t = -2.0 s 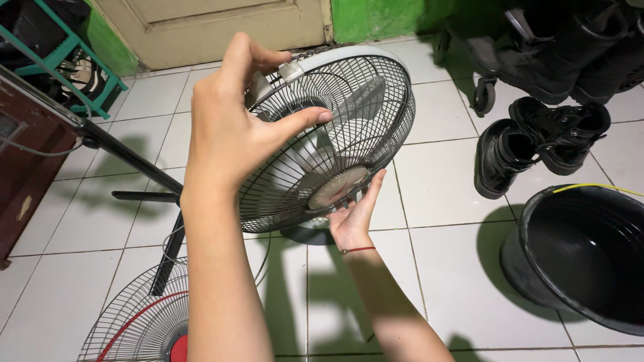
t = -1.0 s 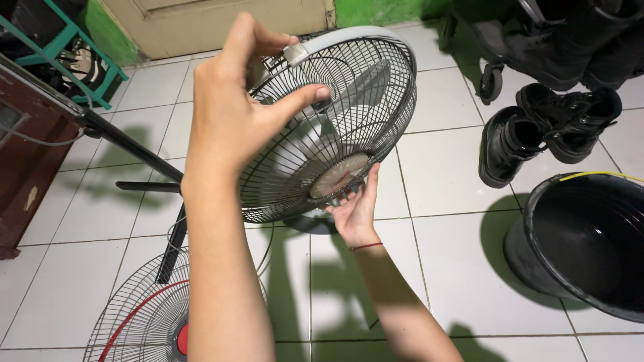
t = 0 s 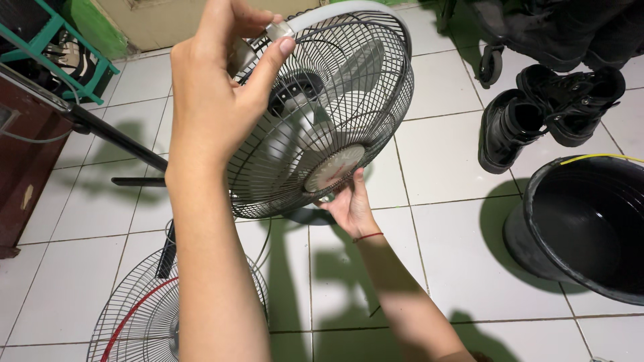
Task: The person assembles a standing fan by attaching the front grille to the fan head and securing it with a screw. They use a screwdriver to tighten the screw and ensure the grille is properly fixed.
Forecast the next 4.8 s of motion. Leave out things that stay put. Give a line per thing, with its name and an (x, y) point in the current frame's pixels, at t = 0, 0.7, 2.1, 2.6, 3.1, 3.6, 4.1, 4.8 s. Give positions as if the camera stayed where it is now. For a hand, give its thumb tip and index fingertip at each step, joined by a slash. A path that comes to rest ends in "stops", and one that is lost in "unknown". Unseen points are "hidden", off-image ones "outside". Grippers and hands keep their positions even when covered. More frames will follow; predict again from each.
grey plastic fan rim band: (337, 9) (317, 12) (281, 25) (292, 24) (305, 18) (334, 6) (339, 1) (339, 4)
left hand: (283, 43)/(258, 25) (276, 40)/(259, 19) (278, 40)/(250, 32) (268, 26)/(254, 17) (272, 24)/(265, 18) (273, 29)/(258, 23) (298, 48)/(264, 19) (297, 55)/(264, 22)

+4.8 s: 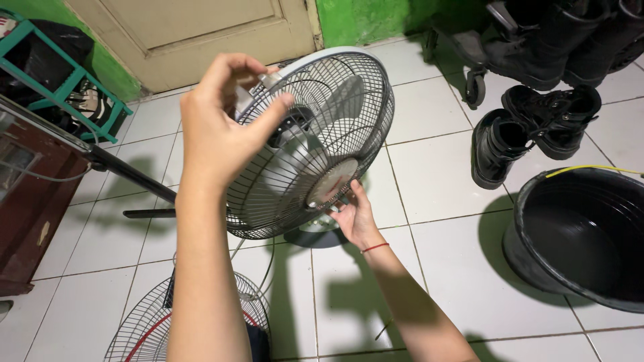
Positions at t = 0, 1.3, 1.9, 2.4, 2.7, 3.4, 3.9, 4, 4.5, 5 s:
black wire front fan grille with round badge: (327, 172) (335, 171) (334, 168) (335, 166) (333, 164) (332, 165) (329, 165) (329, 164) (337, 164) (340, 162)
grey plastic fan rim band: (320, 54) (395, 89) (391, 88) (392, 83) (385, 82) (389, 70) (396, 94) (397, 94) (399, 110) (384, 115)
left hand: (288, 93)/(260, 70) (262, 88)/(235, 39) (254, 81)/(242, 83) (239, 121)/(216, 72) (250, 113)/(241, 67) (248, 111)/(248, 72) (243, 104)/(242, 70) (243, 104)/(241, 69) (248, 108)/(243, 69) (218, 155)/(149, 98)
right hand: (356, 182)/(339, 177) (358, 178)/(348, 170) (358, 177)/(347, 172) (359, 176)/(342, 173) (358, 174)/(347, 169) (359, 177)/(344, 170) (366, 174)/(353, 168) (366, 175)/(355, 169) (370, 174)/(341, 166) (371, 173)/(339, 165)

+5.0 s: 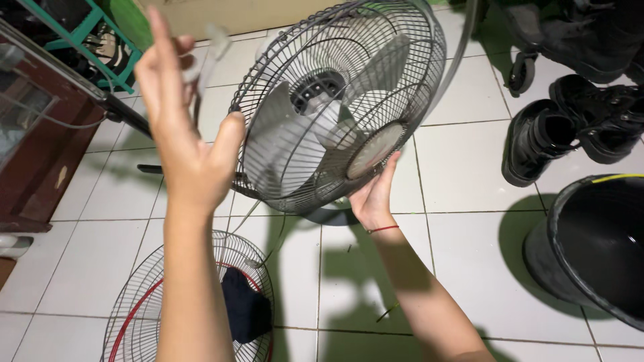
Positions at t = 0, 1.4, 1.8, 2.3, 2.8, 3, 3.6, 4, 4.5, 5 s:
black wire front fan grille with round badge: (366, 139) (369, 135) (369, 139) (350, 141) stops
grey plastic fan rim band: (443, 88) (234, 187) (242, 196) (257, 209) (257, 208) (259, 208) (262, 209) (261, 209) (253, 210) (250, 206)
left hand: (235, 118)/(157, 37) (270, 201)/(277, 187) (281, 200)/(276, 190) (271, 202)/(271, 190) (274, 202)/(272, 192) (275, 202)/(272, 192) (277, 203)/(271, 193) (267, 209)/(262, 196) (256, 207)/(254, 193) (251, 202)/(252, 187)
right hand: (401, 156)/(364, 142) (394, 154)/(359, 142) (392, 153)/(368, 141) (372, 156)/(414, 132) (335, 185)/(385, 132) (334, 185)/(386, 131) (332, 176)/(389, 130) (331, 171)/(391, 129) (330, 171)/(388, 133) (328, 172)/(387, 133)

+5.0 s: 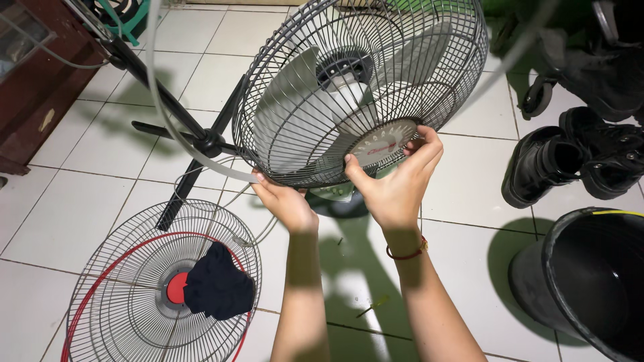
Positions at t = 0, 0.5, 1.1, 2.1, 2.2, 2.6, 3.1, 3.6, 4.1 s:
black wire front fan grille with round badge: (378, 129) (378, 129) (378, 128) (386, 123) (387, 123) (387, 123) (378, 126) (396, 149) (416, 188)
grey plastic fan rim band: (257, 180) (253, 180) (254, 179) (261, 174) (259, 174) (255, 174) (253, 174) (274, 177) (310, 191)
left hand: (259, 176)/(261, 162) (253, 177)/(258, 166) (249, 172)/(258, 161) (261, 174)/(269, 159) (261, 176)/(271, 160) (256, 177)/(267, 162) (251, 175)/(267, 158) stops
right hand: (350, 156)/(419, 127) (352, 155)/(419, 126) (351, 155)/(418, 125) (359, 150)/(424, 119) (362, 149)/(427, 118) (359, 152)/(426, 119) (380, 149)/(433, 122) (427, 156)/(416, 136) (477, 187)/(428, 160)

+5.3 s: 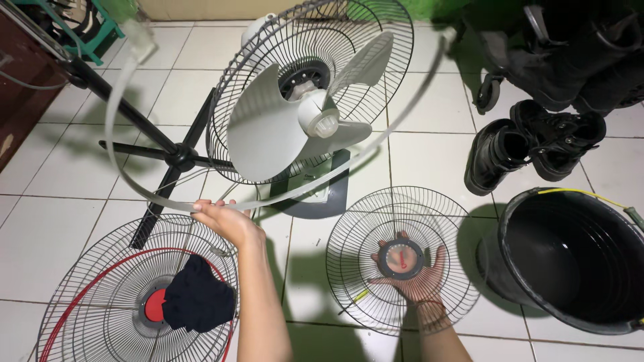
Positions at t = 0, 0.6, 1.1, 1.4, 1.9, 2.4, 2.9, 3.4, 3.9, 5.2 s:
black wire front fan grille with round badge: (401, 259) (377, 253) (385, 247) stops
grey plastic fan rim band: (262, 204) (274, 206) (298, 188) (301, 180) (301, 173) (301, 174) (300, 172) (307, 168) (314, 163) (333, 142)
left hand: (195, 208)/(210, 200) (215, 207)/(230, 201) (229, 192)/(237, 181) (236, 181)/(233, 173) (225, 183)/(226, 175) (224, 183)/(227, 172) (222, 175)/(216, 163) (205, 142)/(191, 118) (214, 101)/(202, 72) (340, 14)/outside
right hand: (445, 247)/(402, 231) (455, 223)/(443, 240) (373, 147)/(389, 143) (378, 138)/(380, 133) (373, 133)/(373, 124) (369, 132)/(371, 125) (377, 124)/(380, 114) (399, 107)/(399, 93) (402, 95)/(409, 76) (423, 56)/(420, 18)

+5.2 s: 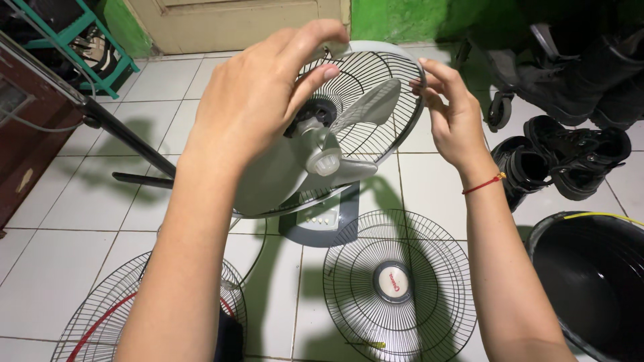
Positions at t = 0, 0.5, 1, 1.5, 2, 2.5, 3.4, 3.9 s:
grey plastic fan rim band: (337, 189) (350, 177) (365, 162) (386, 150) (393, 163) (402, 169) (386, 164) (392, 162)
small metal screw: hidden hidden hidden hidden outside (435, 18) (355, 44) (356, 46)
right hand: (429, 93)/(423, 58) (323, 249)/(317, 242) (327, 267)/(331, 272) (320, 267)/(323, 264) outside (454, 19)/outside (372, 44)/(370, 35) (374, 47)/(368, 39)

